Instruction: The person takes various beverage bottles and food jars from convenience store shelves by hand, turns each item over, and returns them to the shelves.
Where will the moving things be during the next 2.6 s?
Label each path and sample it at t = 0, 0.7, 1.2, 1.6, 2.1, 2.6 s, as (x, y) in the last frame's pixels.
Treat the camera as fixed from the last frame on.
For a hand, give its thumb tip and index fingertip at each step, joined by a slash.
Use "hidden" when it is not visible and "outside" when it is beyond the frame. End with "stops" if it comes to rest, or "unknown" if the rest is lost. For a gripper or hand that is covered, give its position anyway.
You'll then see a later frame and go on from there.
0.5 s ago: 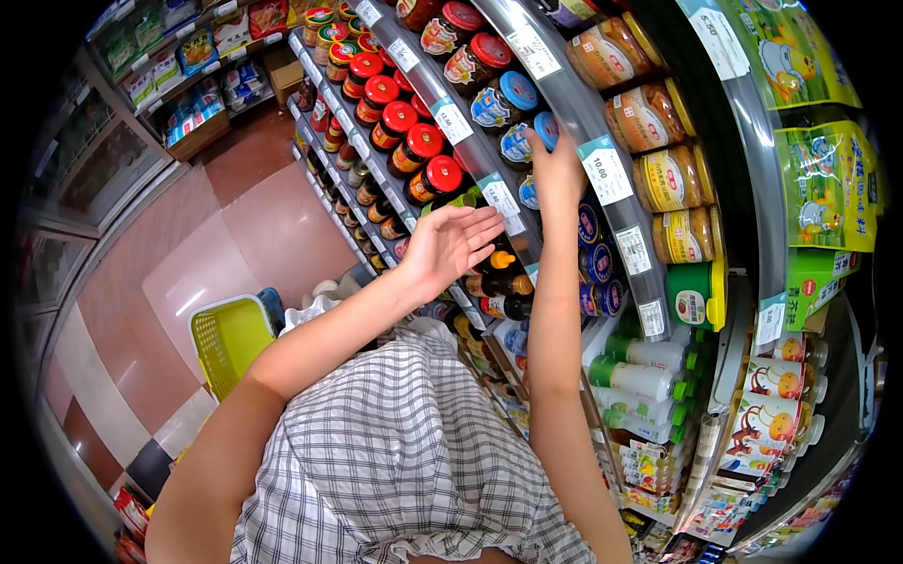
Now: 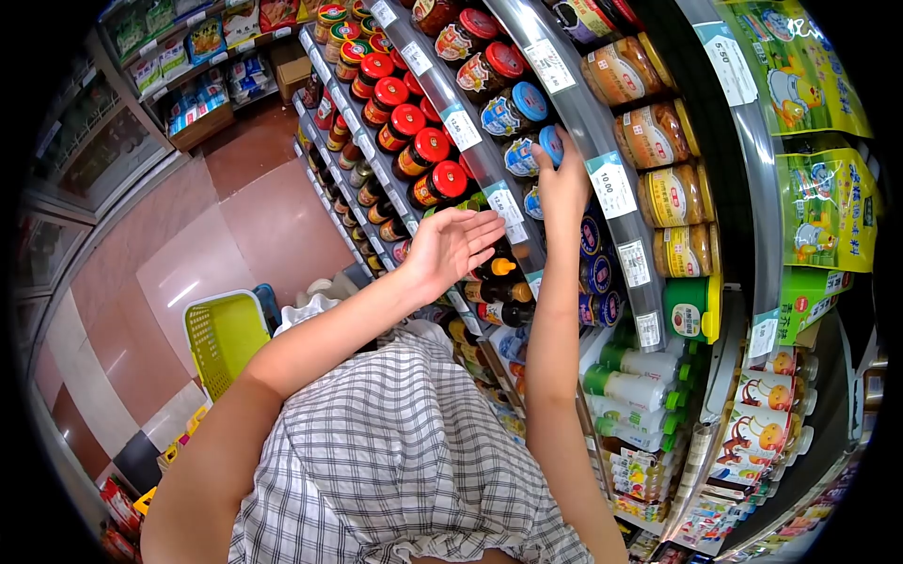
left hand: (468, 210)/(498, 215) (444, 193)/(479, 198) (406, 167)/(445, 174) (425, 180)/(466, 192) (412, 169)/(430, 169) (452, 69)/(462, 54)
right hand: (532, 145)/(558, 130) (508, 123)/(528, 94) (404, 195)/(421, 157) (412, 212)/(435, 181) (417, 205)/(437, 174) (471, 71)/(510, 62)

